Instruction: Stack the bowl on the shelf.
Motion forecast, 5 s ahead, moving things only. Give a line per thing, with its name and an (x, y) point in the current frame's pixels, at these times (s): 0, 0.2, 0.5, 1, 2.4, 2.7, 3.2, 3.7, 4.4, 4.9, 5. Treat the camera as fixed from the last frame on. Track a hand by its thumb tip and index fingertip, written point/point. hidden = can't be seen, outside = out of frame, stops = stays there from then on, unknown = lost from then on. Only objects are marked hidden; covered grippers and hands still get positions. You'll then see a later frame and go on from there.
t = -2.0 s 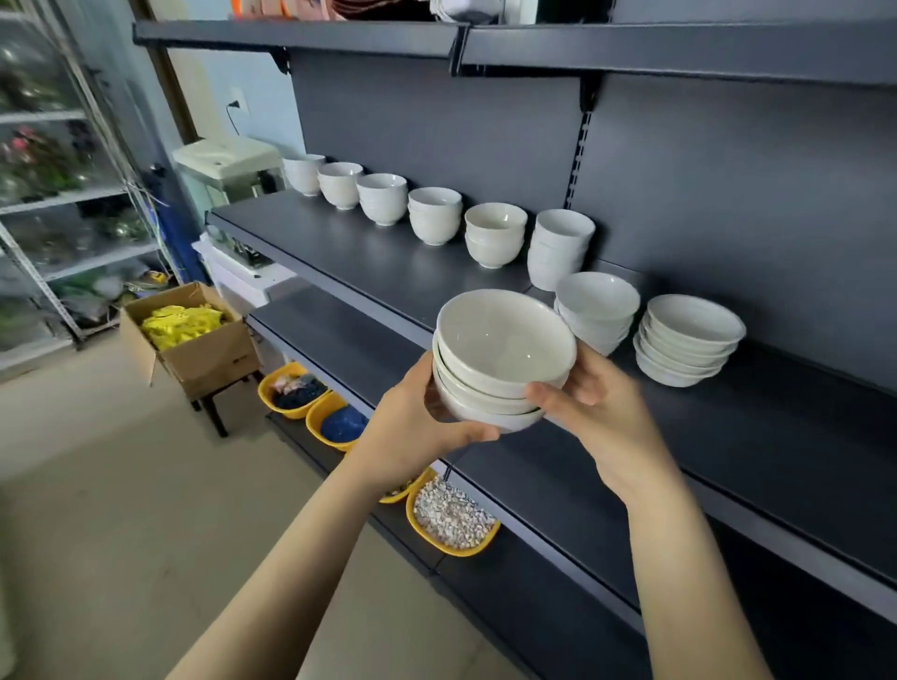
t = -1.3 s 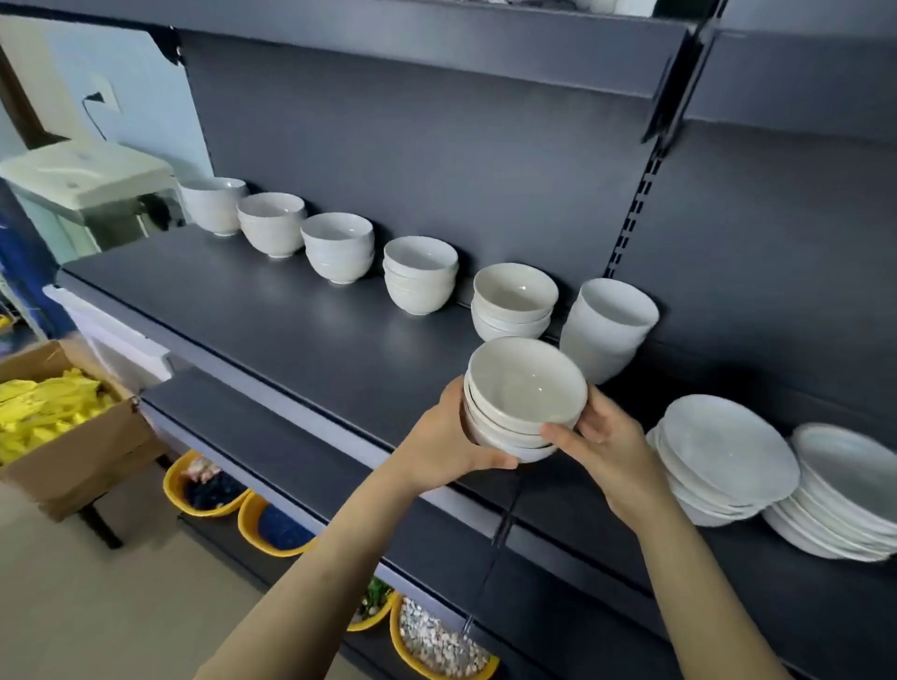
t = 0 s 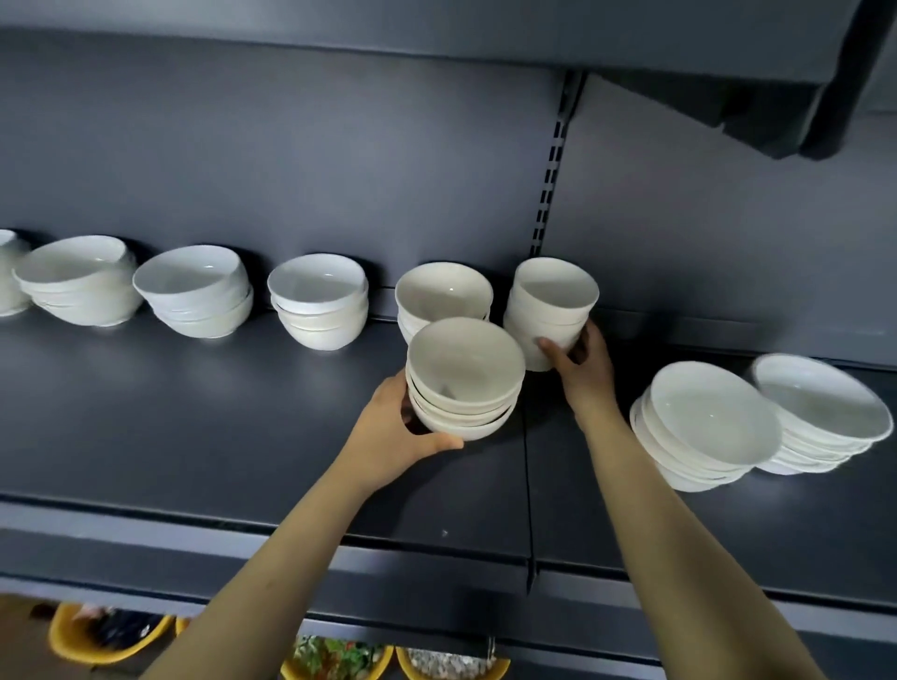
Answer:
stack of cream bowls: (464, 377) (467, 378) (469, 378) (510, 366) (544, 319) stops
tall stack of deep white bowls: (549, 311) (548, 312) (580, 316) (628, 322) (643, 324) stops
stack of small white bowls: (704, 426) (704, 426) (704, 426) (704, 426) (704, 426) (704, 426) (704, 426) (730, 443) (713, 431) (722, 428) (728, 429)
left hand: (464, 442)/(440, 369) (468, 442)/(440, 367) (471, 443)/(442, 368) (514, 428)/(480, 353) (539, 401)/(510, 340) (506, 435)/(512, 369) (615, 490)/(627, 396) (757, 507)/(708, 386) (739, 486)/(689, 398) (747, 481)/(691, 393) (754, 483)/(701, 396)
right hand: (534, 337)/(570, 311) (541, 339)/(570, 313) (562, 339)/(607, 323) (607, 337)/(659, 338) (592, 388)/(643, 373) (557, 452)/(594, 390) (705, 501)/(764, 416) (845, 455)/outside (813, 455)/(834, 372) (825, 451)/(847, 382) (831, 453)/(855, 385)

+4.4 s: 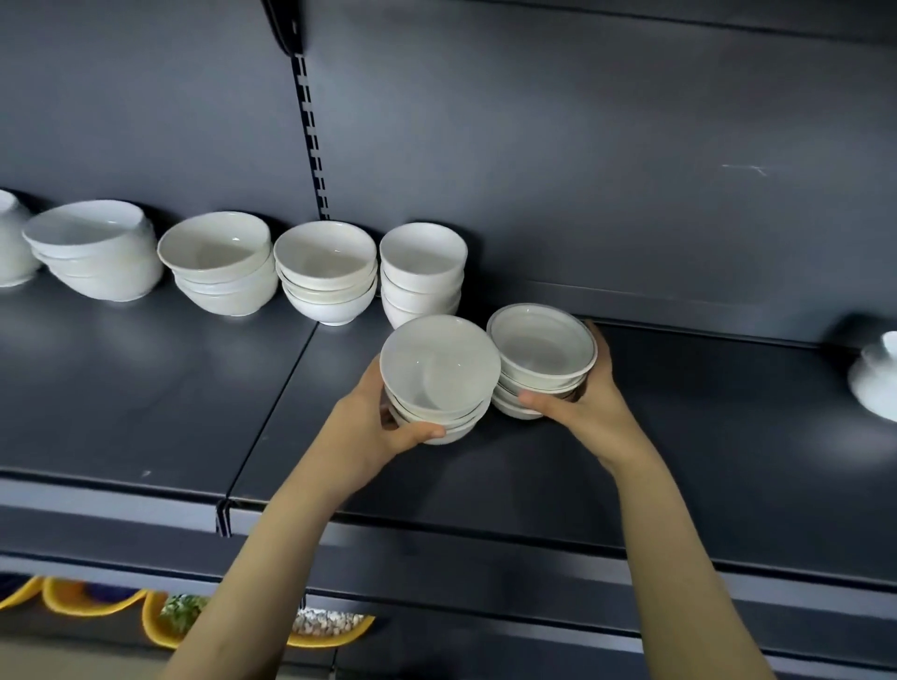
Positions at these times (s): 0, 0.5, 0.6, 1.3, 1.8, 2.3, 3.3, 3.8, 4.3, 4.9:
stack of small white bowls: (439, 379) (444, 376) (443, 376) (429, 370) (427, 363) (488, 343) (514, 292) stops
stack of shallow rimmed bowls: (541, 359) (552, 365) (557, 366) (564, 372) (564, 370) (612, 370) (625, 369) (627, 369) (623, 367) (623, 347)
left hand: (438, 430)/(407, 345) (446, 425)/(410, 340) (449, 426)/(413, 341) (444, 423)/(396, 336) (439, 419)/(394, 354) (492, 392)/(465, 330) (542, 327)/(489, 303) (546, 405)/(505, 336) (612, 423)/(573, 354) (614, 398)/(573, 336)
right hand: (518, 401)/(564, 323) (532, 398)/(577, 333) (538, 399)/(584, 336) (538, 425)/(591, 351) (528, 419)/(596, 363) (570, 411)/(652, 361) (607, 430)/(655, 353) (631, 407)/(677, 329) (622, 408)/(662, 328) (627, 388)/(654, 312)

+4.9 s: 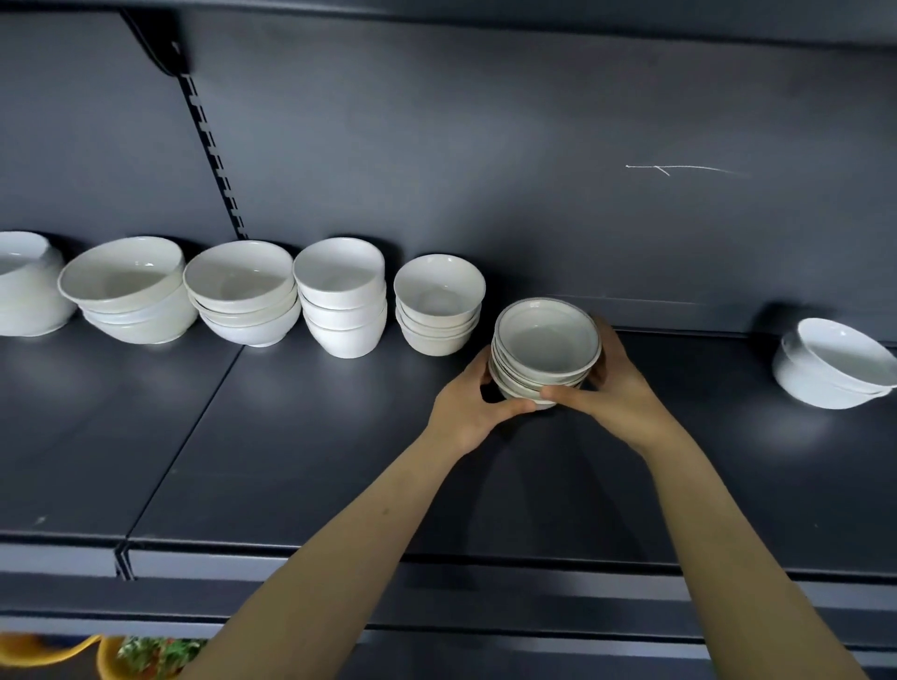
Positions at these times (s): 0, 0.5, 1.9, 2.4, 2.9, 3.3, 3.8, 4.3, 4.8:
stack of shallow rimmed bowls: (544, 352) (546, 323) (540, 312) stops
short stack of white bowls: (834, 363) (834, 363) (834, 363) (834, 363) (834, 363) (833, 364) (780, 380) (545, 429) (450, 409)
left hand: (535, 404)/(498, 343) (546, 364)/(505, 327) (519, 426)/(505, 372) (638, 484)/(646, 385) (786, 436)/(757, 365) (836, 403)/(794, 345) (781, 423)/(737, 368) (540, 490)/(504, 423) (434, 465)/(407, 404)
right hand: (541, 394)/(567, 316) (553, 354)/(573, 289) (602, 463)/(626, 381) (861, 590)/outside outside (881, 406)/(878, 351) (828, 415)/(826, 360) (577, 480)/(580, 391) (462, 459)/(478, 359)

